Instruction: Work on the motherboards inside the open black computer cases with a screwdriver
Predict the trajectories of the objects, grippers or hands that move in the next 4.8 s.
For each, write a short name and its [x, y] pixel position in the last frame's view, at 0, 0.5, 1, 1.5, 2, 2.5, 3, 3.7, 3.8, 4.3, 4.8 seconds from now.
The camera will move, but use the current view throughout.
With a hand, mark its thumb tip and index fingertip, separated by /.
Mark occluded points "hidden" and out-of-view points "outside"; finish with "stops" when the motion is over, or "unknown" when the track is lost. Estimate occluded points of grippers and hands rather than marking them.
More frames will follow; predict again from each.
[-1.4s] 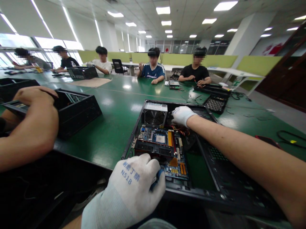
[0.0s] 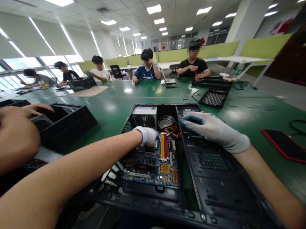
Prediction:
right hand: [183, 122]/[182, 124] [182, 126]/[180, 125] [182, 129]/[181, 128] stops

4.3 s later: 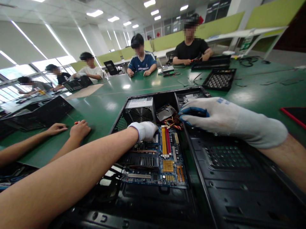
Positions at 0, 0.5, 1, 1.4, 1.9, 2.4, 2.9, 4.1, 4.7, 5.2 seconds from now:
black computer case with blue motherboard: [177, 160] [177, 160] [177, 160] [177, 160] [177, 160] [177, 160] [177, 160] [165, 152] [79, 151] [68, 141]
left hand: [154, 142]/[155, 134] [154, 143]/[155, 135] [156, 144]/[156, 135] [156, 144]/[157, 135] [153, 142]/[155, 135] [154, 143]/[155, 135] [155, 144]/[155, 137] [160, 123]/[159, 125] [56, 133]/[75, 137] [149, 181]/[150, 175]
right hand: [183, 121]/[180, 118] [183, 120]/[181, 118] [182, 119]/[180, 118] [183, 120]/[180, 118] [183, 120]/[180, 118] [183, 119]/[179, 118] [183, 120]/[179, 117] [225, 118]/[216, 110] [140, 117]/[142, 108] [111, 118]/[114, 115]

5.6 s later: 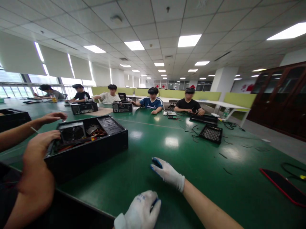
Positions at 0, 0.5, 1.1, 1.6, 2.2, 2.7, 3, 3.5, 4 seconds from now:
left hand: [157, 201]/[157, 201] [176, 174]/[174, 178] [175, 170]/[173, 173] [176, 170]/[174, 175] stops
right hand: [151, 164]/[152, 158] [179, 169]/[178, 163] [178, 169]/[176, 165] [178, 170]/[176, 164] [177, 170]/[175, 164] [176, 171]/[175, 163] [176, 171]/[175, 164] stops

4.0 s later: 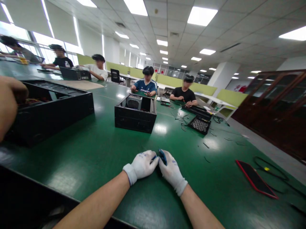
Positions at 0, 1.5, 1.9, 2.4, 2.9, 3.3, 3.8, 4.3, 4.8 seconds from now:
black computer case with dark motherboard: [136, 113] [137, 112] [139, 118] [140, 146] [147, 189] [147, 190] [153, 189] stops
dark round CPU cooler fan: hidden hidden hidden [134, 135] [134, 135] [130, 159] [150, 154] [159, 148] [165, 149]
left hand: [157, 157]/[155, 159] [136, 116]/[136, 109] [141, 120]/[135, 116] [140, 168]/[133, 158] outside outside outside outside [139, 182]/[145, 170]
right hand: [158, 157]/[159, 151] [158, 157]/[158, 150] [160, 154]/[161, 148] [181, 147]/[179, 142] [143, 175]/[145, 164] [137, 170]/[139, 172] [153, 168]/[157, 168] [160, 155]/[159, 153] [157, 150]/[164, 148]

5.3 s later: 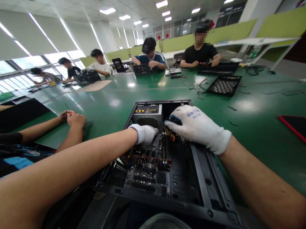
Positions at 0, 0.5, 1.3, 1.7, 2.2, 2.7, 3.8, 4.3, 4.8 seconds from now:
black computer case with dark motherboard: [165, 156] [165, 156] [165, 156] [165, 156] [165, 156] [165, 156] [165, 156] [130, 141] [88, 132]
left hand: [149, 144]/[155, 137] [150, 143]/[153, 134] [151, 142]/[155, 137] [152, 142]/[155, 137] [152, 144]/[155, 137] [151, 146]/[153, 139] [163, 134]/[159, 131] [137, 187]/[140, 181] [137, 157]/[140, 154]
right hand: [166, 122]/[171, 118] [167, 123]/[171, 119] [166, 124]/[172, 120] [166, 124]/[172, 121] [166, 124]/[172, 121] [166, 124]/[172, 121] [191, 123]/[197, 108] [156, 123]/[155, 108] [119, 112]/[121, 106]

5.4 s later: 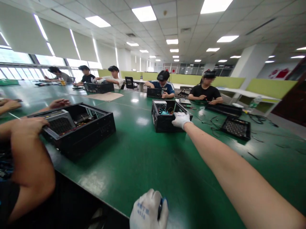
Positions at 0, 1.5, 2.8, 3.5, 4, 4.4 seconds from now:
black computer case with green motherboard: [170, 116] [214, 213] [222, 215] stops
CPU cooler with light blue fan: hidden [194, 184] [205, 162] [219, 165] [216, 166] [217, 166]
left hand: [160, 199]/[161, 202] outside outside [191, 191]/[190, 175] [185, 190]/[187, 174] [184, 186]/[184, 174]
right hand: [172, 121]/[174, 116] [208, 225]/[210, 197] [202, 166]/[208, 161] [212, 165]/[215, 165] [211, 169]/[209, 160] [212, 169]/[209, 160]

